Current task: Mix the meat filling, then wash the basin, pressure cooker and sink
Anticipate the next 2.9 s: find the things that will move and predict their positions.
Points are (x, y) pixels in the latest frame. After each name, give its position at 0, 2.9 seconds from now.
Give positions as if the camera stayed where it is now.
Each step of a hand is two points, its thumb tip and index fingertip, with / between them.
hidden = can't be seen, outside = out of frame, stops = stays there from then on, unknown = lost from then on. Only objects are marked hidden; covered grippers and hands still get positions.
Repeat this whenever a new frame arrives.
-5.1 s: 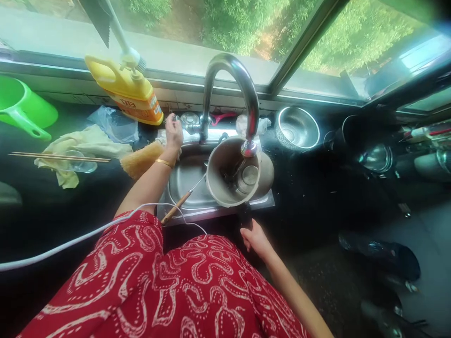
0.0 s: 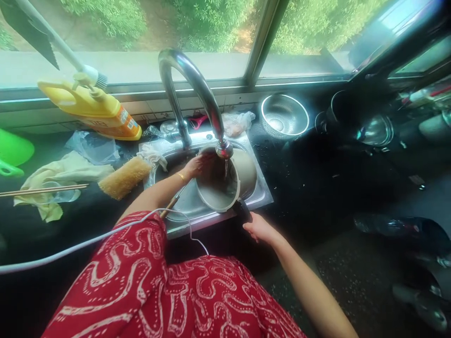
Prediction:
steel wool scrubber: (206, 162) (218, 155)
left hand: (205, 170)/(214, 163) (224, 158)/(225, 160)
right hand: (245, 228)/(244, 222) (239, 136)/(245, 134)

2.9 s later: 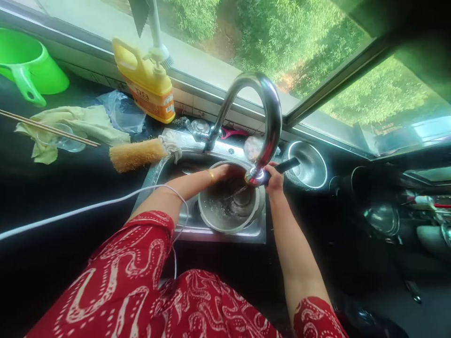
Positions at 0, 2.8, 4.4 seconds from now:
metal pressure cooker pot with black handle: (230, 197) (231, 200) (184, 189)
steel wool scrubber: (233, 172) (172, 176) (150, 84)
left hand: (237, 177)/(237, 179) (167, 163)/(176, 160) (145, 65)/(155, 69)
right hand: (266, 166)/(271, 167) (280, 194)/(283, 197) (158, 83)/(155, 60)

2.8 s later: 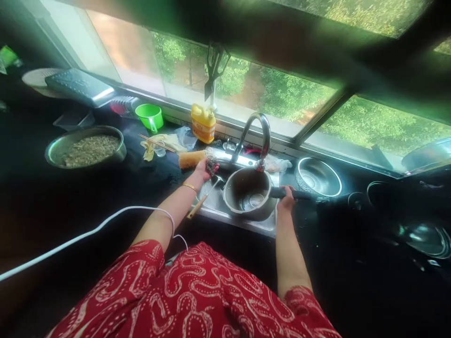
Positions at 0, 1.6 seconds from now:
metal pressure cooker pot with black handle: (249, 193) (218, 174)
steel wool scrubber: (211, 168) (206, 121)
left hand: (210, 160)/(215, 158) (205, 113)/(210, 114)
right hand: (286, 186)/(288, 189) (210, 121)/(210, 110)

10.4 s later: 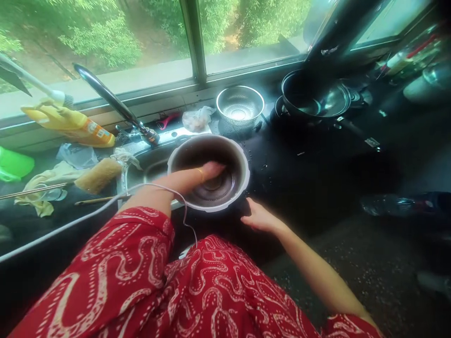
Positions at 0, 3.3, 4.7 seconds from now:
metal pressure cooker pot with black handle: (209, 173) (164, 170) (169, 170)
steel wool scrubber: (223, 170) hidden (177, 160)
right hand: (242, 220)/(239, 206) (184, 204)/(191, 196) (192, 198)/(199, 192)

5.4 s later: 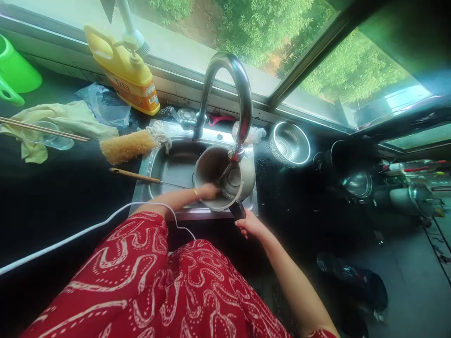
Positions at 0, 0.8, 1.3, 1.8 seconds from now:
steel wool scrubber: (218, 192) (203, 179) (232, 198) (218, 174)
left hand: (221, 192)/(224, 191) (204, 182)/(205, 184) (229, 206)/(232, 203) (224, 178)/(227, 176)

